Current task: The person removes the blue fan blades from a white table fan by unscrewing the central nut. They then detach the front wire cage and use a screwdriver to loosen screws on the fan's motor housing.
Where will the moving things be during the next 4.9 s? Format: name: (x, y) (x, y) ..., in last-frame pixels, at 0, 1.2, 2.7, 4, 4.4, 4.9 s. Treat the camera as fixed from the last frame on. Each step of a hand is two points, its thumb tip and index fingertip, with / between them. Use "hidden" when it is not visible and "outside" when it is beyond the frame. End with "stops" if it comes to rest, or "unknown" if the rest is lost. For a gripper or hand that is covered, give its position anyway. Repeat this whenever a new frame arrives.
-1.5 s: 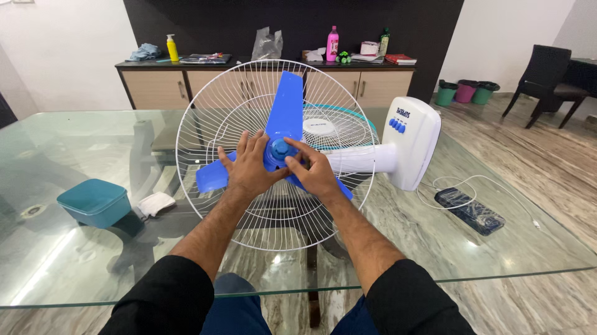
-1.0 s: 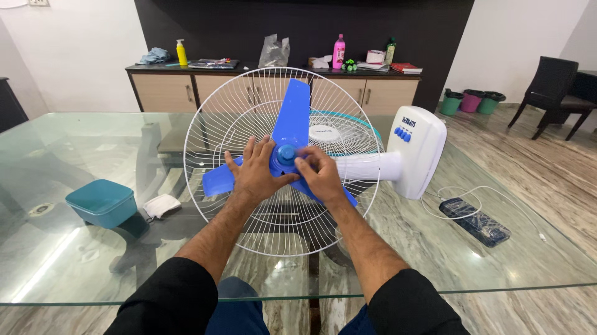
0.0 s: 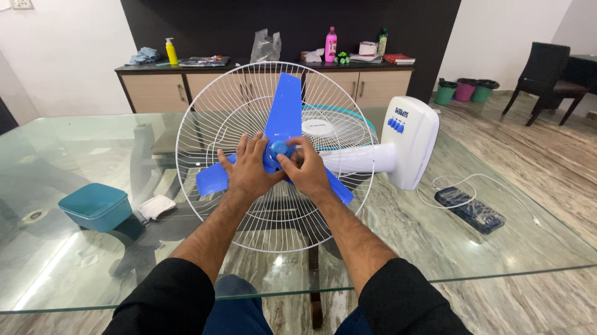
right hand: (280, 159)/(285, 146) (288, 164)/(289, 144) stops

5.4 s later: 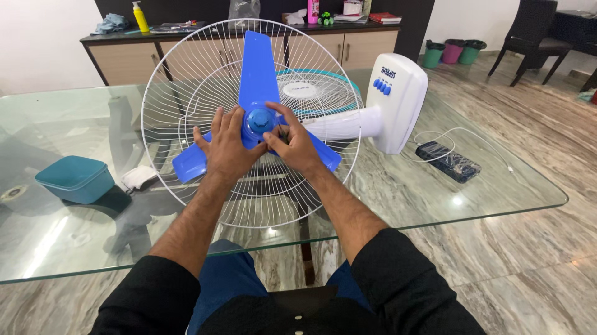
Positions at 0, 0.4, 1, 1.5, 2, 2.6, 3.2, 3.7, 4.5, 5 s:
blue blade cap nut: (260, 119) (259, 118) (257, 118) (256, 117) (255, 115) (256, 115) (255, 116) (286, 109) (468, 160) (430, 143)
small dark screwdriver: (284, 134) (286, 129) (283, 133) (281, 131) (281, 129) (282, 133) (301, 124) (319, 114) (483, 163) (462, 140)
right hand: (266, 138)/(267, 116) (268, 132)/(271, 117) (266, 135)/(268, 114) (265, 131)/(266, 112) (263, 130)/(264, 114) (265, 131)/(269, 114) (257, 131)/(257, 111) (291, 121)/(293, 112) (478, 161)/(478, 159) (424, 157)/(435, 144)

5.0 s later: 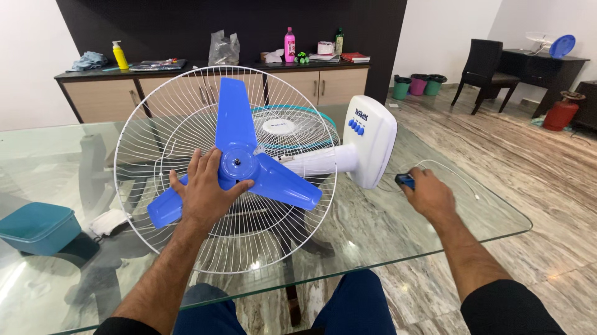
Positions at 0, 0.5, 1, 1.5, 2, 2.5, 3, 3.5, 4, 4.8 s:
blue three-blade fan propeller: (237, 163) (237, 163) (237, 163) (242, 159) (242, 159) (241, 158) (259, 126) (535, 55) (412, 158) (404, 170)
small dark screwdriver: (434, 170) (410, 148) (359, 157) (307, 167) (310, 169) (316, 167) (336, 155) hidden hidden hidden
left hand: (252, 185)/(219, 150) (251, 185)/(218, 151) (255, 181)/(220, 147) (250, 188)/(222, 149) (245, 188)/(221, 149) (245, 182)/(217, 150) (216, 128)/(204, 111) (244, 179)/(236, 154) (240, 165)/(239, 160) (249, 179)/(240, 149)
right hand: (401, 188)/(410, 176) (400, 149)/(410, 148) (306, 159)/(313, 149) (297, 173)/(301, 175) (301, 178)/(309, 177) (302, 169)/(303, 174) (321, 155)/(317, 158) (493, 96)/(487, 94) (416, 167)/(419, 176) (318, 131)/(309, 131)

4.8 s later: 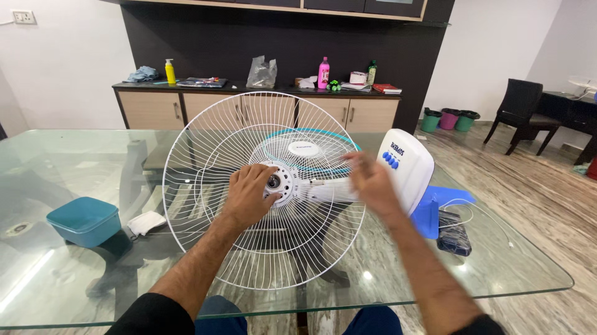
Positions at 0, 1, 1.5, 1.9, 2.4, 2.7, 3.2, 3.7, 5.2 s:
small dark screwdriver: hidden hidden hidden hidden (289, 194) (288, 192) (294, 213) hidden (297, 215)
left hand: (280, 199)/(275, 170) (281, 198)/(269, 174) (282, 199)/(268, 176) (282, 199)/(268, 174) (289, 211)/(263, 169) (286, 208)/(263, 173) (286, 196)/(267, 174) (286, 192)/(265, 174) (277, 201)/(272, 168)
right hand: (351, 161)/(342, 160) (296, 210)/(290, 201) (294, 213)/(289, 203) (290, 211)/(290, 199) (279, 200)/(283, 176) (278, 198)/(284, 176) (292, 211)/(294, 187) stops

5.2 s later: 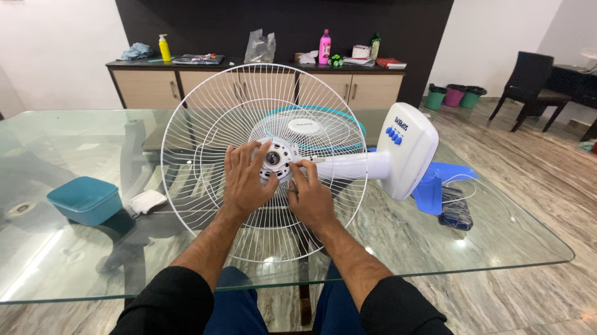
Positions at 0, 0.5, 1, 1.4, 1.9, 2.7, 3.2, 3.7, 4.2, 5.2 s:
left hand: (273, 178)/(267, 144) (274, 180)/(272, 150) (286, 175)/(266, 146) (282, 176)/(268, 150) (282, 176)/(264, 152) (279, 172)/(262, 148) (276, 173)/(259, 150) (278, 173)/(260, 149) (275, 176)/(264, 143) (279, 173)/(261, 152)
right hand: (290, 188)/(291, 166) (290, 186)/(291, 165) (291, 186)/(292, 164) (290, 188)/(292, 165) (291, 191)/(291, 168) (288, 188)/(289, 165) (287, 188)/(289, 163) (291, 172)/(292, 160) stops

